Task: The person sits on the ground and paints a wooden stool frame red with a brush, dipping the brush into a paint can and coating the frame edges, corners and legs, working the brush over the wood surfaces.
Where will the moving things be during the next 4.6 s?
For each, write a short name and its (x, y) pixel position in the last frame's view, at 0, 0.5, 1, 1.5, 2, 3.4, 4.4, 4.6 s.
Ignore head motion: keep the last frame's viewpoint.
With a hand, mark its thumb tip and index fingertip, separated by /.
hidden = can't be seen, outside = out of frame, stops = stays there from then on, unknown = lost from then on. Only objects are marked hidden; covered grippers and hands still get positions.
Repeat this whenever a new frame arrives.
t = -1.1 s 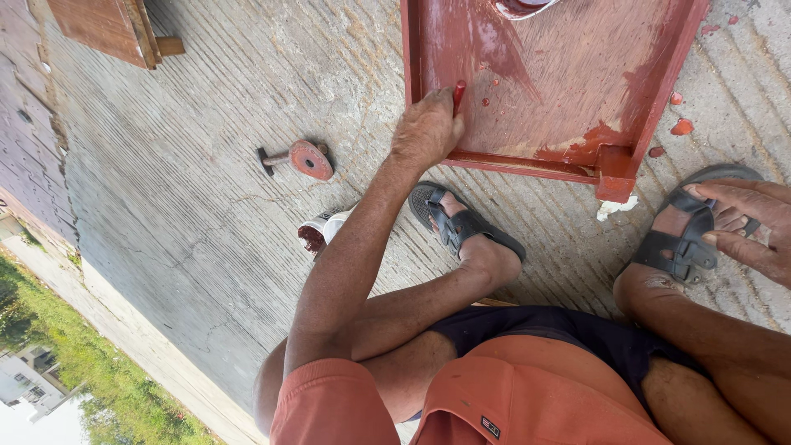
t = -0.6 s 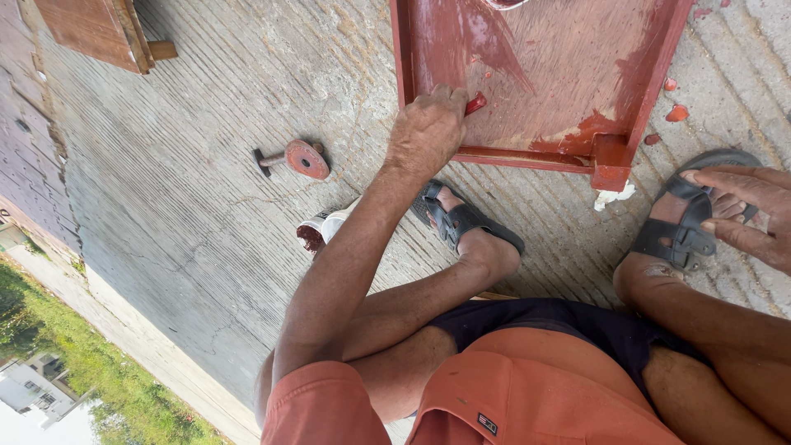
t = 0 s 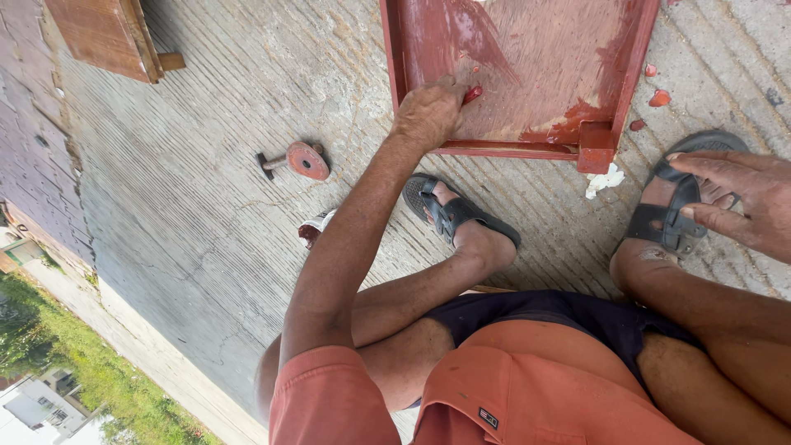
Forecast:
red-handled paintbrush: (467, 98) (485, 107) (471, 107) (537, 94) (484, 115) (483, 119) (451, 119) (472, 121)
left hand: (458, 102)/(458, 89) (469, 110)/(472, 104) (470, 110)/(460, 110) (549, 84)/(541, 94) (496, 117)/(489, 113) (497, 121)/(492, 124) (463, 120)/(460, 119) (489, 125)/(483, 124)
right hand: (687, 213)/(677, 161) (687, 216)/(677, 166) (685, 217)/(675, 165) (691, 217)/(678, 165) (688, 212)/(677, 163) (697, 213)/(680, 160) (598, 217)/(565, 181) (575, 218)/(541, 186)

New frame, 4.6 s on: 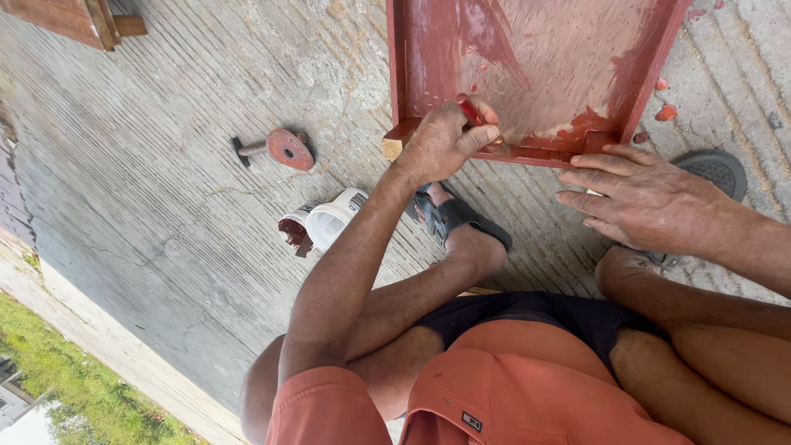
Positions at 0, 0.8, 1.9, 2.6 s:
red-handled paintbrush: (480, 125) (437, 129) (437, 116) (399, 120)
left hand: (497, 131)/(490, 128) (449, 131)/(442, 128) (457, 120)/(451, 120) (418, 116)/(410, 110)
right hand: (578, 233)/(546, 197) (595, 228)/(561, 195) (603, 226)/(569, 192) (666, 176)/(650, 137)

